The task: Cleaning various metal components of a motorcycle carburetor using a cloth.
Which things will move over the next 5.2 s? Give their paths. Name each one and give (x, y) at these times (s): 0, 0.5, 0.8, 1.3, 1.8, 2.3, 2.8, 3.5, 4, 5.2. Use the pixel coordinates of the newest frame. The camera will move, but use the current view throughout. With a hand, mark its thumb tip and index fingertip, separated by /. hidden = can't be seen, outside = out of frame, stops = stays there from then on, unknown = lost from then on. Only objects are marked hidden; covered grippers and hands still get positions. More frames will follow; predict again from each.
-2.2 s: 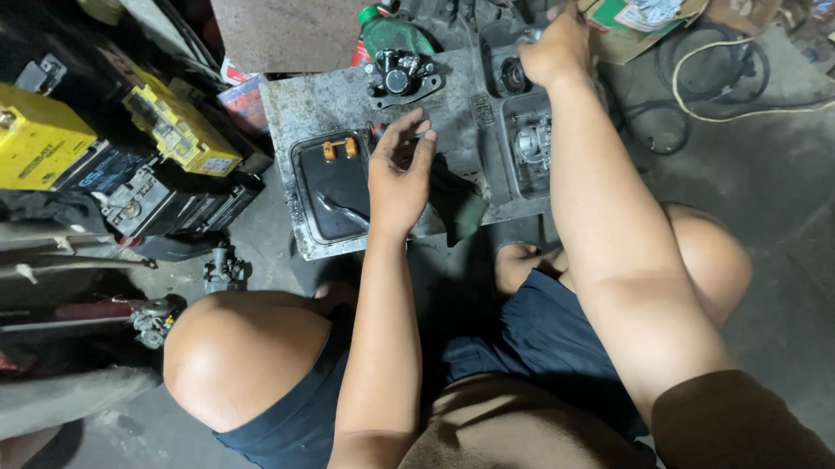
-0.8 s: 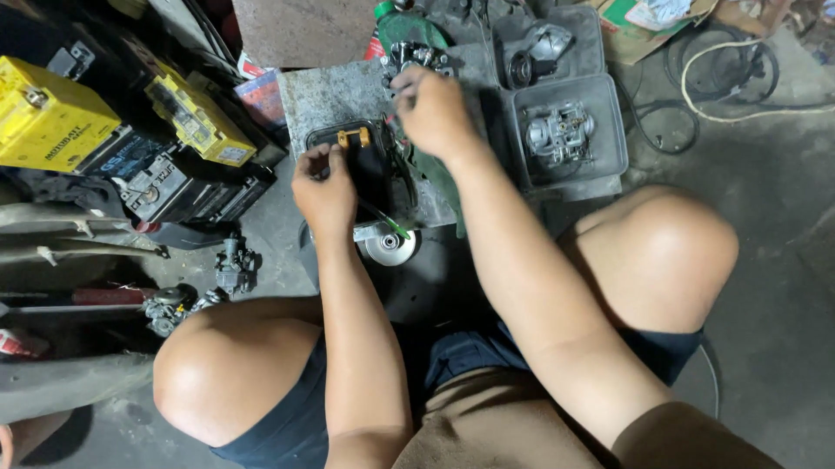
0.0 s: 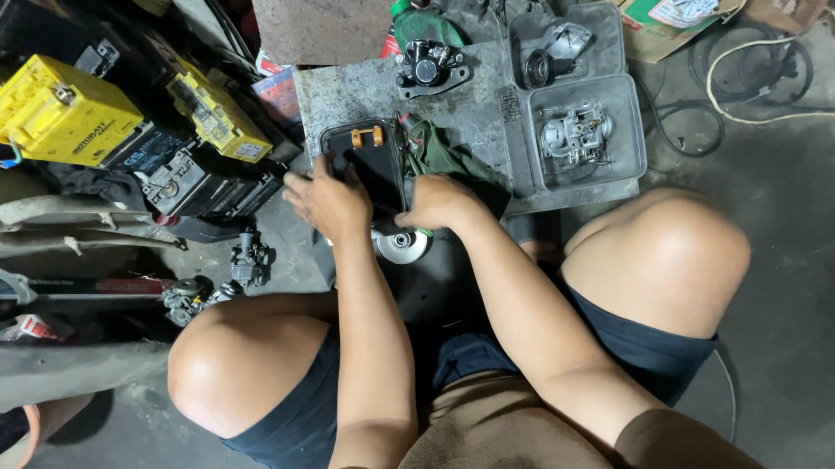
orange carburetor float: (367, 135) (373, 139) (377, 134) (386, 140) (379, 147) (383, 149) (376, 150) (369, 136) (373, 125) (445, 124)
dark green cloth: (454, 164) (453, 162) (452, 160) (454, 160) (448, 158) (447, 157) (448, 158) (459, 163) (470, 101) (445, 132)
left hand: (350, 167)/(330, 158) (391, 162)/(375, 140) (390, 161)/(349, 141) (383, 152)/(352, 142) (379, 163)/(359, 145) (383, 160)/(374, 161) (381, 162)/(370, 160) (374, 148)/(364, 146) (374, 146)/(366, 137) (442, 154)/(392, 96)
right hand: (399, 221)/(421, 213) (439, 166)/(453, 158) (443, 169)/(462, 154) (443, 169)/(462, 156) (439, 168)/(457, 155) (439, 169)/(457, 154) (451, 157)/(459, 147) (469, 152)/(458, 144) (494, 87)/(510, 69) (458, 122)/(443, 101)

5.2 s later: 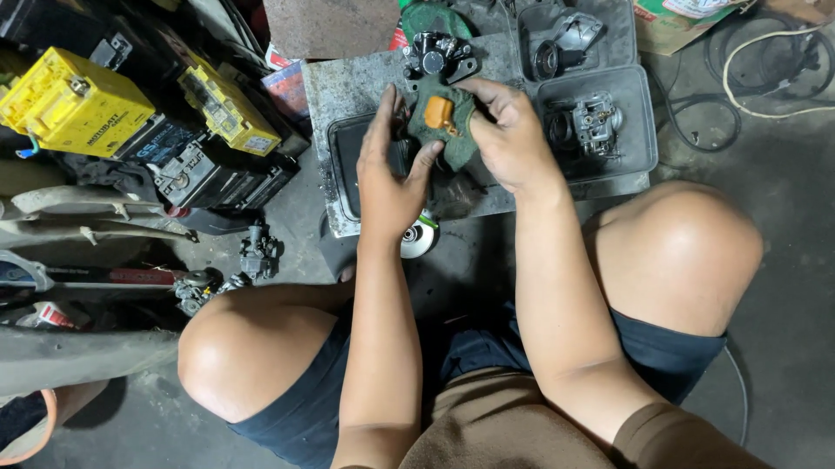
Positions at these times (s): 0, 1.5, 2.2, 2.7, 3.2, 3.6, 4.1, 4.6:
orange carburetor float: (440, 115) (423, 117) (415, 122) (410, 116) (419, 122) (425, 127) stops
dark green cloth: (444, 124) (453, 95) (450, 122) (460, 114) (446, 128) (452, 121) (444, 124) (442, 132)
left hand: (442, 147)/(390, 88) (419, 133)/(406, 107) (414, 135)/(405, 106) (409, 128)/(397, 102) (435, 150)/(427, 116) (440, 141)/(424, 112) (438, 151)/(392, 97) (440, 154)/(399, 103)
right hand: (459, 115)/(443, 92) (466, 101)/(446, 82) (458, 138)/(446, 88) (456, 110)/(456, 82) (462, 141)/(443, 101) (453, 126)/(440, 95) (443, 125)/(451, 113) (453, 148)/(435, 103)

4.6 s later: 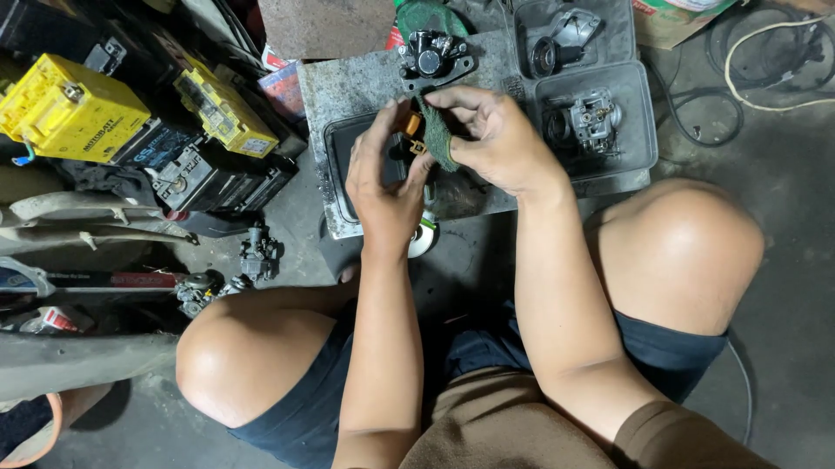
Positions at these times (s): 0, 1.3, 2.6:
left hand: (436, 155)/(392, 105) (436, 148)/(390, 112) (433, 153)/(410, 109)
right hand: (449, 149)/(430, 104) (460, 138)/(445, 113) (462, 128)/(425, 106)

